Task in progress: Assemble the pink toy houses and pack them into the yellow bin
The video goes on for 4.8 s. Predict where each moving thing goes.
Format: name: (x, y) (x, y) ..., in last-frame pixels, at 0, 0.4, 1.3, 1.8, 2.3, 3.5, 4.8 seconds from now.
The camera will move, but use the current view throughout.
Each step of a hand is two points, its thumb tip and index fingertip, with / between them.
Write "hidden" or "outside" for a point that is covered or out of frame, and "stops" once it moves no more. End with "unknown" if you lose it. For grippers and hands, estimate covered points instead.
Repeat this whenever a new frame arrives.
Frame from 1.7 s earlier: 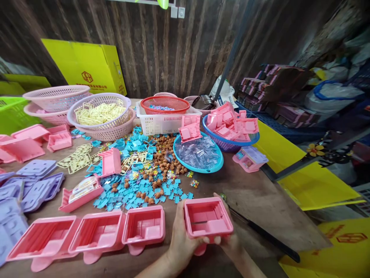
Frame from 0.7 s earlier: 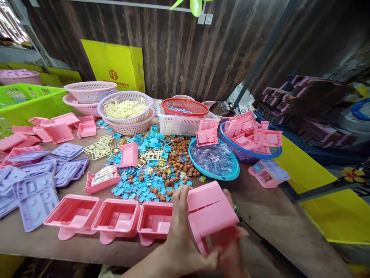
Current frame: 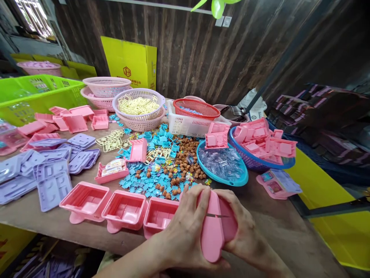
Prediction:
pink toy house shell: (216, 224) (211, 226) (210, 220) (204, 219) (194, 215) (173, 198) (184, 212)
left hand: (225, 272)/(210, 189) (215, 257)/(218, 192) (218, 262)/(213, 192) (212, 250)/(200, 183) (188, 271)/(177, 179) (149, 193)/(172, 187) (174, 180)/(178, 177)
right hand: (207, 231)/(213, 195) (221, 241)/(211, 193) (215, 196)/(205, 196) (215, 204)/(203, 188) (204, 231)/(213, 187) (165, 218)/(200, 183) (196, 178)/(190, 182)

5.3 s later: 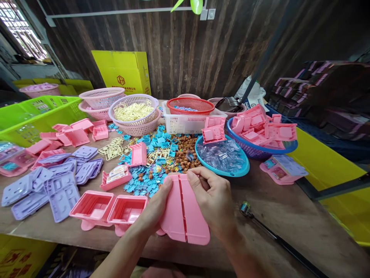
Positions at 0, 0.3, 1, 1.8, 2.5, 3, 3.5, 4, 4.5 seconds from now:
pink toy house shell: (184, 208) (184, 210) (189, 192) (200, 192) (215, 214) (221, 213) (227, 213) (223, 216) (218, 221)
left hand: (171, 177)/(179, 182) (172, 179)/(180, 179) (176, 170)/(182, 172) (184, 171)/(188, 173) (203, 202)/(202, 171) (212, 210)/(204, 170) (225, 212)/(214, 187) (222, 244)/(214, 200) (218, 238)/(218, 200)
right hand: (189, 172)/(185, 180) (189, 173)/(185, 182) (200, 176)/(194, 167) (192, 214)/(219, 184) (216, 255)/(238, 188) (225, 243)/(241, 200) (259, 222)/(240, 201) (236, 222)/(231, 213) (269, 236)/(262, 238)

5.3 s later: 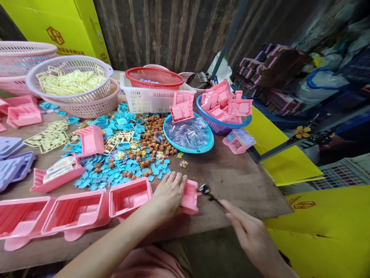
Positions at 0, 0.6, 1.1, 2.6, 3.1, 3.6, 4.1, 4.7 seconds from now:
pink toy house shell: (186, 196) (188, 199) (188, 191) (188, 188) (181, 172) (179, 178) (188, 196) (181, 198)
pink toy house shell: (131, 198) (131, 198) (131, 198) (131, 198) (131, 198) (131, 198) (133, 199) (122, 203)
small black-handled hammer: (231, 215) (230, 208) (229, 203) (250, 196) (240, 189) stops
left hand: (180, 208)/(185, 177) (182, 208)/(191, 181) (197, 203)/(191, 175) (187, 214)/(172, 172) (166, 168)/(175, 170) (164, 171)/(181, 179) (143, 207)/(154, 188) (108, 213)/(110, 199)

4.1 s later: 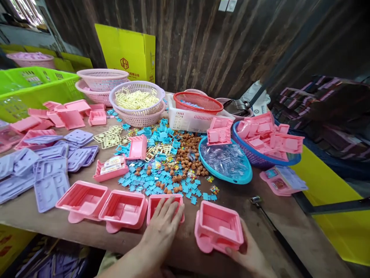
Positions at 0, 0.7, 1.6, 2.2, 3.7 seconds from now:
pink toy house shell: (219, 227) (212, 226) (203, 219) (203, 219) hidden
left hand: (173, 222)/(187, 206) (147, 218)/(152, 205) (114, 205)/(118, 192) (116, 189)/(119, 170) (129, 151)/(129, 158)
right hand: (227, 242)/(228, 213) (211, 236)/(217, 212) (213, 199)/(209, 183) (193, 171)/(189, 163) (175, 143)/(173, 142)

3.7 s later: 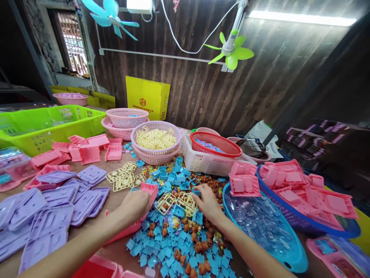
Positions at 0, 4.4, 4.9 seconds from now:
red basket of blue and purple parts: (215, 145) (173, 123) (196, 134)
bunch of cream plastic part frames: hidden (237, 164) (223, 217)
left hand: (145, 201)/(143, 209) (156, 128)/(149, 122) unknown
right hand: (195, 193)/(193, 190) (234, 167)/(229, 160) (228, 220)/(218, 205)

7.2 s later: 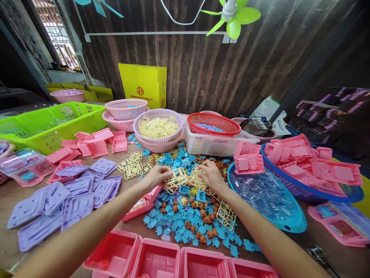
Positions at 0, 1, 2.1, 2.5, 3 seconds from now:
bunch of cream plastic part frames: (194, 178) (186, 177) (186, 182) (205, 186) (225, 206)
left hand: (179, 175)/(171, 177) (184, 174)/(179, 181) (155, 165)/(157, 172) (164, 188)/(165, 186) (184, 200)/(185, 204)
right hand: (200, 174)/(197, 170) (189, 166)/(186, 170) (182, 176)/(181, 173) (208, 184)/(210, 174) (228, 202)/(224, 191)

